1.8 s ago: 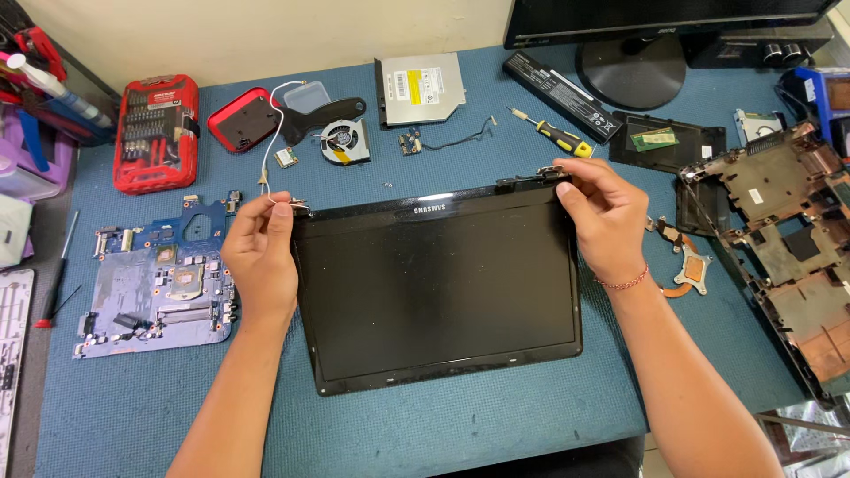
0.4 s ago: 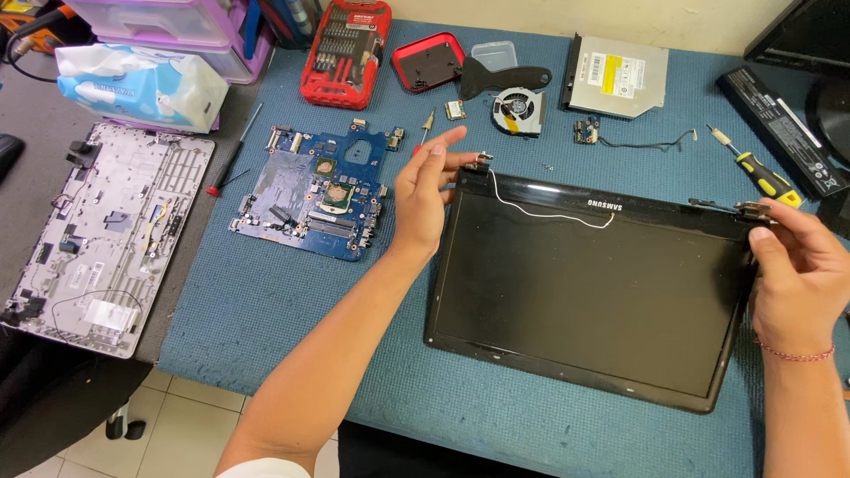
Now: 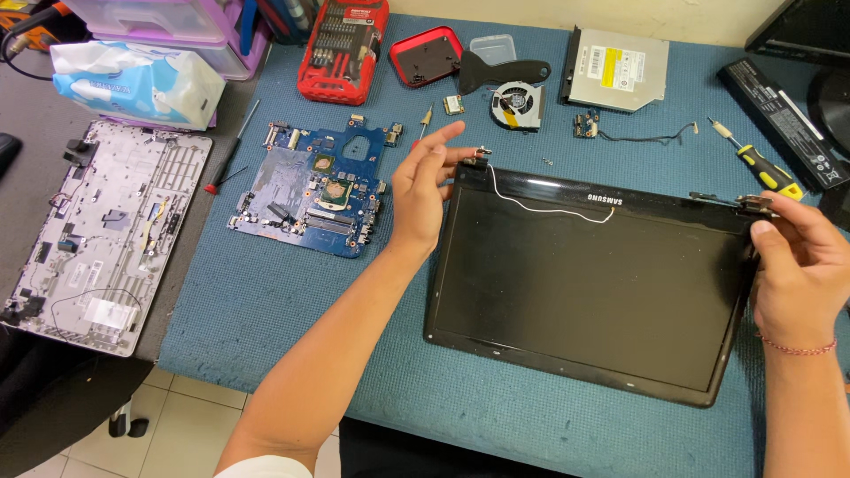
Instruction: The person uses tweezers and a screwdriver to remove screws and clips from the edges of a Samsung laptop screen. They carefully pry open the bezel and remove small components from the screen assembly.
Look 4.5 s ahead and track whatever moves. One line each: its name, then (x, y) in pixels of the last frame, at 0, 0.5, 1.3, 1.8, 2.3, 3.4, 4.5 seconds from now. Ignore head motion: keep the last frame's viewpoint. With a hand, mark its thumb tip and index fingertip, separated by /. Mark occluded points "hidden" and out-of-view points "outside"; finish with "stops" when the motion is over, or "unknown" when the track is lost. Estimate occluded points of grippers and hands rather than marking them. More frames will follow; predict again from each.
black Samsung laptop screen assembly: (587, 281) (577, 282) (555, 285) (579, 290) (572, 286) (527, 312) (533, 310)
silver metal tweezers: hidden (767, 224) (767, 224) (768, 227) outside (762, 216) (704, 244)
left hand: (441, 149)/(462, 127) (467, 163)/(476, 139) (491, 194)/(485, 159) (490, 186)/(488, 152) (498, 207)/(499, 168) (522, 222)/(501, 210) (528, 220)/(509, 213)
right hand: (758, 224)/(770, 201) (728, 232)/(734, 201) outside (766, 240)/(758, 231) outside (770, 213)/(732, 256) (693, 237)/(697, 240)

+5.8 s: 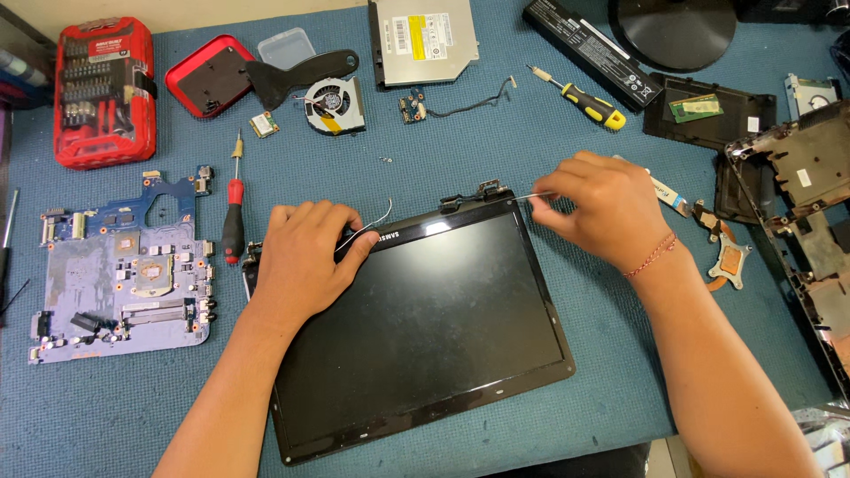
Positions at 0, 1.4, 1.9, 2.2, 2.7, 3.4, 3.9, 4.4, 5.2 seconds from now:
silver metal tweezers: (552, 194) (539, 177) (539, 173) (543, 166) (591, 134) (574, 164) (583, 180) (583, 187) (577, 190)
right hand: (536, 192)/(542, 196) (516, 191)/(531, 190) (512, 194)/(519, 194) (515, 195)/(519, 193) (597, 124)/(584, 101) (532, 181)/(530, 173) (532, 192)/(540, 178) (533, 200)/(528, 188) (527, 202)/(522, 192)

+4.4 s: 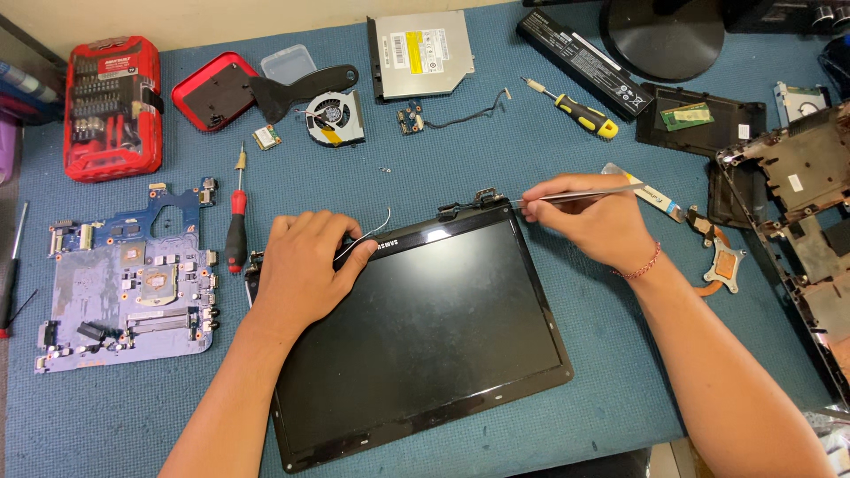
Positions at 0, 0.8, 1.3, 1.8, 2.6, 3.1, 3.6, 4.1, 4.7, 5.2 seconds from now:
silver metal tweezers: (579, 195) (573, 199) (573, 212) (570, 229) (572, 219) (560, 183) (560, 202) (562, 235) (564, 227) (598, 200)
right hand: (531, 209)/(526, 197) (525, 211)/(520, 201) (521, 213)/(517, 207) (521, 218)/(515, 211) (518, 211)/(515, 203) (520, 208)/(510, 198) (511, 211)/(500, 203) (515, 216)/(508, 214) (513, 213)/(507, 211) (540, 193)/(543, 177)

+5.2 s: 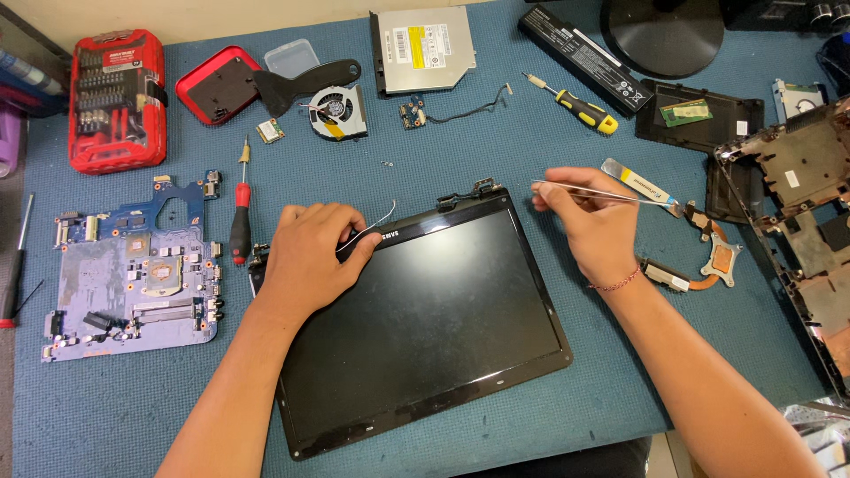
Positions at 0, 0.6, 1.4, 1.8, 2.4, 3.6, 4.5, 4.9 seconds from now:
black Samsung laptop screen assembly: (410, 320) (411, 320) (483, 210) (506, 240) (483, 176) (488, 185) (489, 181) (497, 181)
silver metal tweezers: (599, 194) (659, 326) (619, 188) (551, 94) (436, 91) (419, 264) (420, 275) (424, 269)
left hand: (381, 237)/(361, 235) (382, 241)/(345, 256) (387, 261)/(393, 247) (313, 253)/(344, 230) (381, 240)/(385, 235) (376, 258)/(362, 242) (381, 289)/(354, 227) (363, 265)/(368, 228)
right hand: (541, 187)/(545, 172) (640, 293)/(601, 260) (582, 163)/(603, 174) (495, 99)/(526, 94) (440, 137)/(430, 86) (415, 265)/(406, 265) (421, 278)/(417, 278) (417, 276)/(414, 271)

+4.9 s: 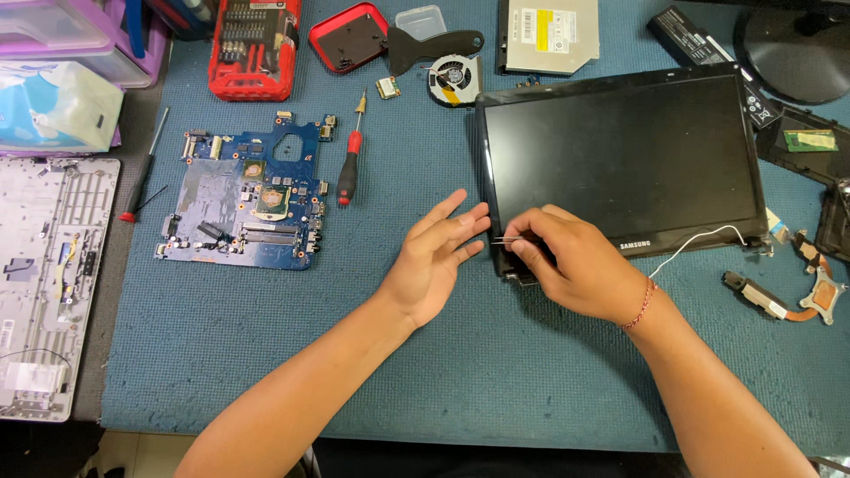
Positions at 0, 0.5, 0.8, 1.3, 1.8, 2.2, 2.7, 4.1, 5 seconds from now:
black Samsung laptop screen assembly: (622, 165) (639, 182) (643, 186) (641, 184) (641, 183) (641, 186) stops
silver metal tweezers: (523, 239) (535, 240) (577, 226) (575, 224) (580, 227) (577, 224) (567, 222) (570, 222) (622, 209)
left hand: (469, 222)/(465, 194) (492, 231)/(498, 206) (503, 269)/(513, 211) (504, 271)/(507, 206) (505, 271)/(508, 206) (503, 272)/(502, 210) (505, 271)/(505, 206) (506, 272)/(507, 211) (500, 268)/(497, 216)
right hand: (516, 244)/(512, 240) (518, 245)/(509, 239) (538, 234)/(532, 234) (543, 233)/(531, 250) (549, 234)/(533, 253) (546, 231)/(530, 254) (545, 232)/(525, 255) (546, 239)/(536, 260) (584, 213)/(573, 215)

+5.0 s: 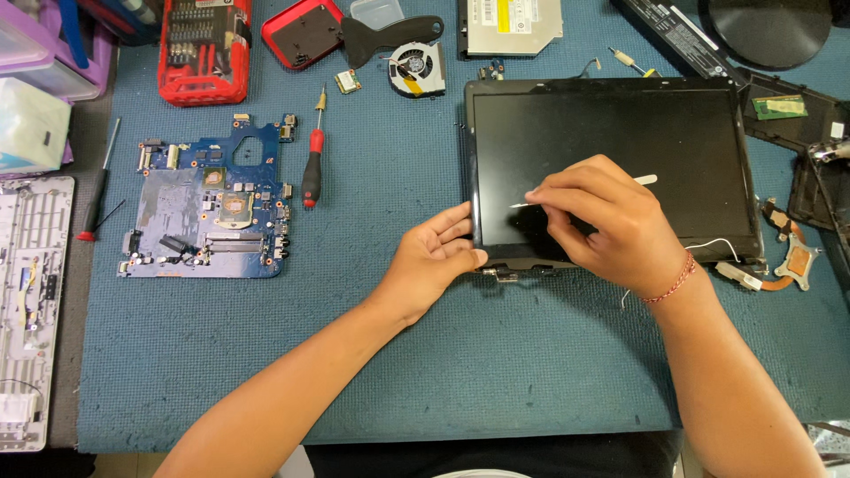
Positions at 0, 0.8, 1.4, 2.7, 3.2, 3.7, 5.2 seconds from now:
black Samsung laptop screen assembly: (611, 170) (570, 178) (519, 173) (466, 198) stops
silver metal tweezers: (584, 193) (764, 170) (690, 197) (641, 288) (615, 290) (668, 254) (687, 290)
left hand: (473, 260)/(467, 207) (451, 242)/(444, 193) (373, 235)/(384, 146) (369, 179)/(363, 139) stops
right hand: (547, 199)/(536, 202) (767, 178)/(748, 181) (684, 204)/(672, 203) (642, 292)/(637, 288) (652, 293)/(646, 297) (629, 279)/(624, 284) (619, 300)/(633, 304)

